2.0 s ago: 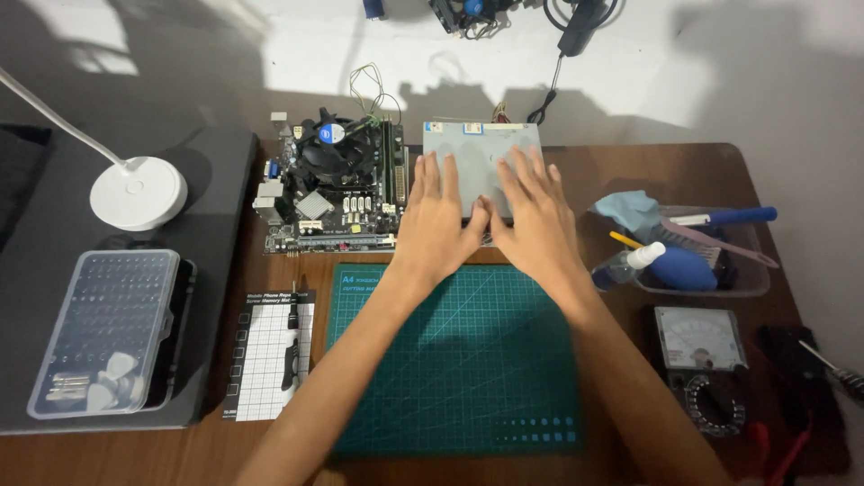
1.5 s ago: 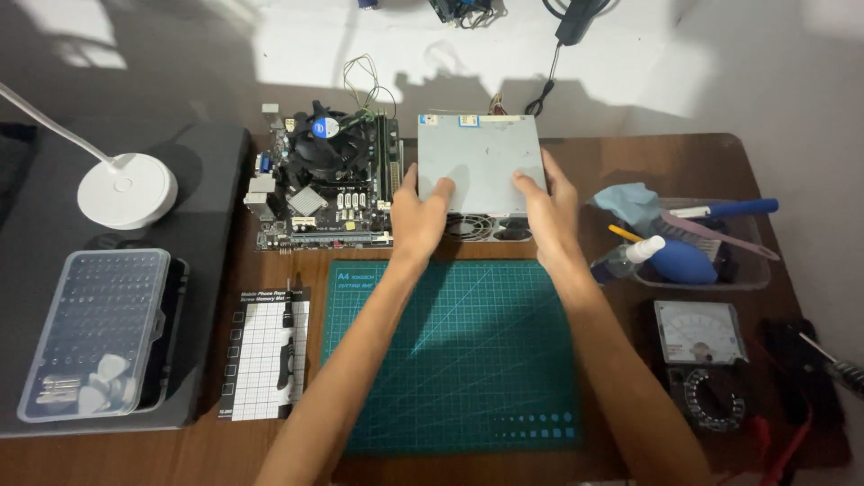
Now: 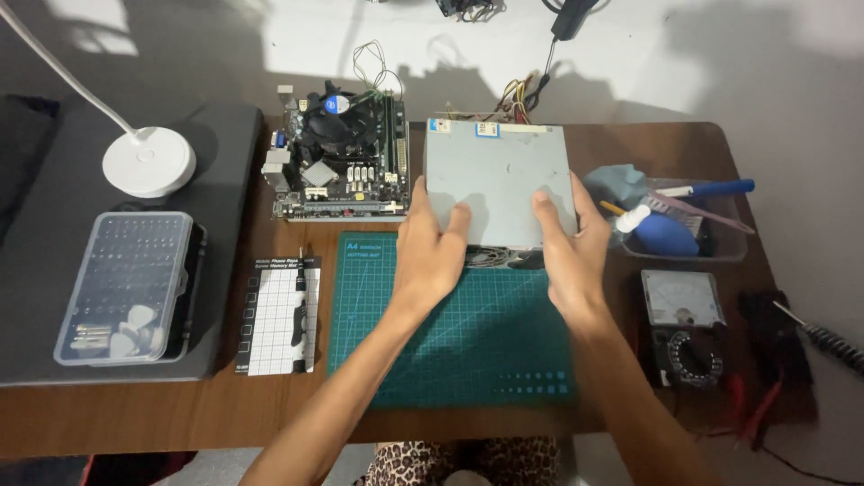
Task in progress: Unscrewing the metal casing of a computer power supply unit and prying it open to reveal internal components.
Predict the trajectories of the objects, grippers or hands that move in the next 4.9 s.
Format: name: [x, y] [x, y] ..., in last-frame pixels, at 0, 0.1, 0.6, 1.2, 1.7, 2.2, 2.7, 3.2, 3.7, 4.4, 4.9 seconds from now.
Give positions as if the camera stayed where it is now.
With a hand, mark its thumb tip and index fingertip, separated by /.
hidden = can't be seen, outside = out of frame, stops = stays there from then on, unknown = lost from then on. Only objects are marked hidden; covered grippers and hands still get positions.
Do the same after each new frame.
gray metal power supply unit: [497, 186] [496, 196] [489, 235] [481, 254] stops
black and white precision screwdriver: [300, 313] [300, 313] [300, 313] [300, 313] [300, 313] [300, 313] [321, 288] [347, 257] [377, 221] [453, 211] [577, 145]
left hand: [462, 208]/[423, 182] [459, 218]/[421, 192] [454, 260]/[414, 227] [454, 282]/[417, 252] [460, 267]/[404, 209] [367, 242]/[326, 226] [308, 273]/[298, 267] [319, 255]/[316, 269] [381, 214]/[387, 209] [461, 220]/[453, 202] [518, 235]/[510, 192]
right hand: [523, 185]/[555, 160] [522, 196]/[552, 170] [513, 240]/[541, 210] [503, 261]/[531, 234] [517, 258]/[552, 223] [376, 214]/[367, 169] [332, 239]/[308, 214] [366, 237]/[346, 241] [423, 188]/[385, 195] [493, 197]/[479, 180] [540, 161]/[544, 145]

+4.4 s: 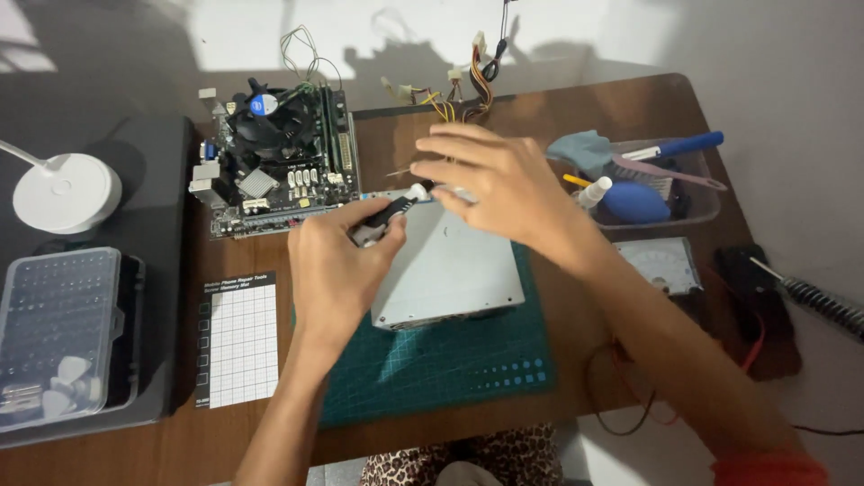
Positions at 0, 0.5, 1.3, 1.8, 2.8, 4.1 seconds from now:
black and white precision screwdriver: [387, 213] [514, 124] [518, 111] [515, 105] [475, 105] [488, 98]
left hand: [398, 222]/[389, 202] [464, 229]/[451, 182] [468, 247]/[457, 202] [493, 140]/[496, 91] [496, 133]/[497, 98] [500, 128]/[495, 103]
right hand: [435, 189]/[416, 174] [481, 143]/[483, 126] [489, 156]/[487, 127] [487, 160]/[497, 122] [482, 143]/[475, 130] [475, 136]/[482, 127]

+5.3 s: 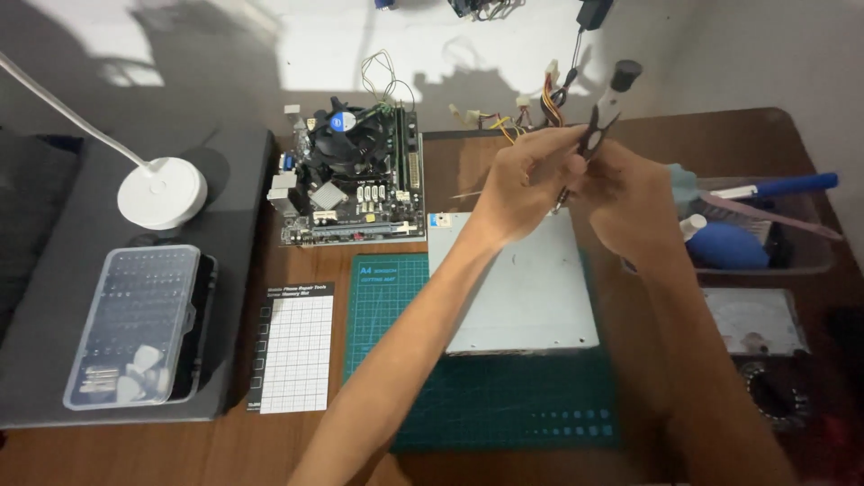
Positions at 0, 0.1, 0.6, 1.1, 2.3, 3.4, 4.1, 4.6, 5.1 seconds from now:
black and white precision screwdriver: [597, 130] [582, 131] [586, 129] [597, 127] [599, 131] [594, 127] [598, 125] [615, 111] [641, 105]
left hand: [580, 166]/[586, 126] [581, 170]/[590, 130] [603, 162]/[579, 133] [596, 158]/[591, 136] [599, 163]/[593, 133] [593, 159]/[596, 137] [587, 155]/[594, 130] [531, 167]/[544, 154] [556, 213]/[563, 207]
right hand: [564, 171]/[567, 158] [571, 168]/[573, 166] [566, 183]/[568, 164] [567, 180]/[579, 164] [567, 180]/[574, 154] [551, 193]/[569, 158] [561, 189]/[573, 158] [584, 173]/[597, 135] [597, 165]/[616, 127]

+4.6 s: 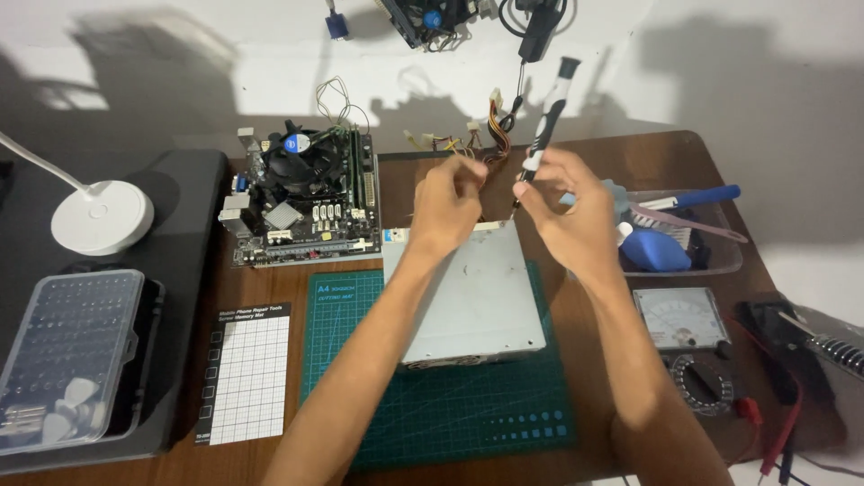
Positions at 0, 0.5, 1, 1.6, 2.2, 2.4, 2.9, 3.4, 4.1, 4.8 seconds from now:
black and white precision screwdriver: [543, 134] [564, 129] [563, 129] [522, 178] [385, 252] [343, 264] [307, 279] [274, 287] [258, 289] [504, 186]
small metal screw: [510, 223] [505, 225] hidden hidden hidden hidden hidden hidden hidden [260, 361]
left hand: [475, 186]/[487, 173] [500, 227]/[506, 221] [500, 202]/[503, 201] [406, 255]/[419, 245] [348, 303]/[349, 289] [325, 312]/[322, 307] [308, 341]/[310, 328] [266, 350]/[273, 349] [253, 352]/[263, 353] [354, 240]/[371, 219]
right hand: [521, 190]/[529, 155] [531, 182]/[545, 148] [525, 183]/[539, 147] [468, 232]/[483, 198] [365, 297]/[374, 268] [327, 300]/[343, 285] [312, 313]/[324, 303] [278, 325]/[291, 311] [248, 351]/[269, 331] [467, 216]/[473, 199]

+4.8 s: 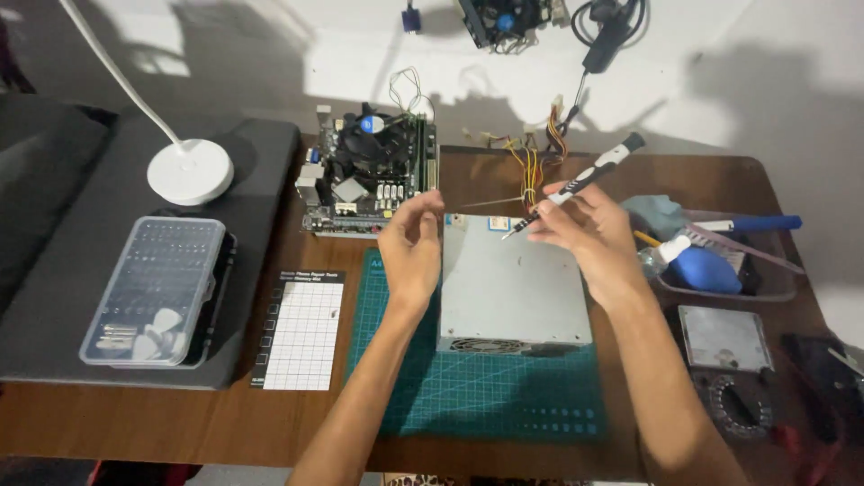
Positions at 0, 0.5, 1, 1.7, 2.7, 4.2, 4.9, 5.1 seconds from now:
gray metal power supply unit: [513, 279] [513, 279] [514, 278] [526, 260] stops
black and white precision screwdriver: [578, 182] [503, 226] [507, 208] [517, 196] [505, 222] [481, 236] [485, 234] [493, 232]
small metal screw: [450, 332] [450, 332] [450, 332] [450, 332] [450, 332] [477, 309] hidden hidden
left hand: [425, 216]/[443, 198] [440, 227]/[454, 203] [506, 349]/[433, 241] [521, 329]/[454, 222] [518, 327]/[450, 226] [499, 241]/[492, 195] [514, 249]/[503, 194] [517, 247]/[506, 192]
right hand: [538, 206]/[543, 191] [480, 269]/[471, 238] [492, 248]/[474, 218] [495, 239]/[485, 199] [480, 272]/[462, 246] [468, 304]/[477, 261] [467, 289]/[476, 266] [464, 283]/[468, 270]

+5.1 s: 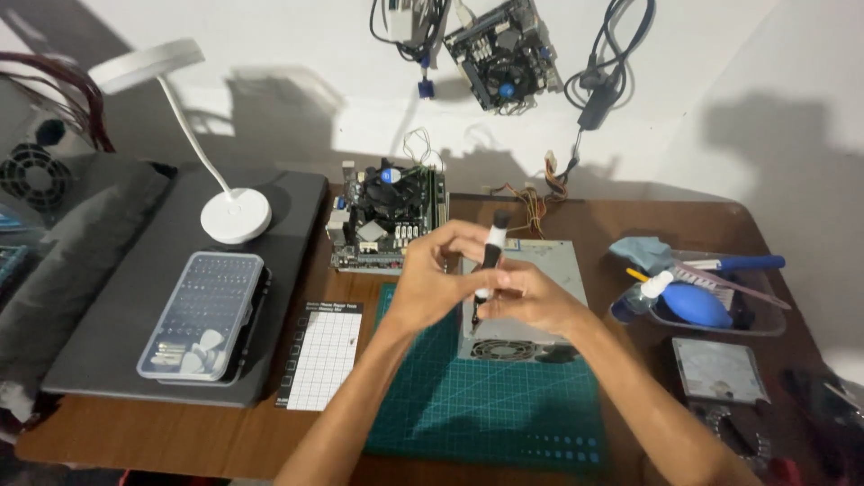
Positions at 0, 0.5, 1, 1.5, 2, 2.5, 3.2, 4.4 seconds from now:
black and white precision screwdriver: [489, 267] [482, 265] [485, 265] [482, 264] [476, 263] [480, 266] [484, 266] [531, 219]
left hand: [508, 279]/[498, 235] [501, 281]/[484, 238] [503, 277]/[500, 229] [476, 262]/[489, 225] [490, 274]/[483, 228] [483, 275]/[495, 239] [500, 275]/[500, 242] [479, 335]/[470, 332]
right hand: [465, 311]/[468, 300] [466, 319]/[457, 281] [483, 313]/[475, 299] [482, 303]/[470, 290] [460, 315]/[473, 283] [477, 306]/[479, 299] [476, 307]/[471, 300] [510, 237]/[502, 232]

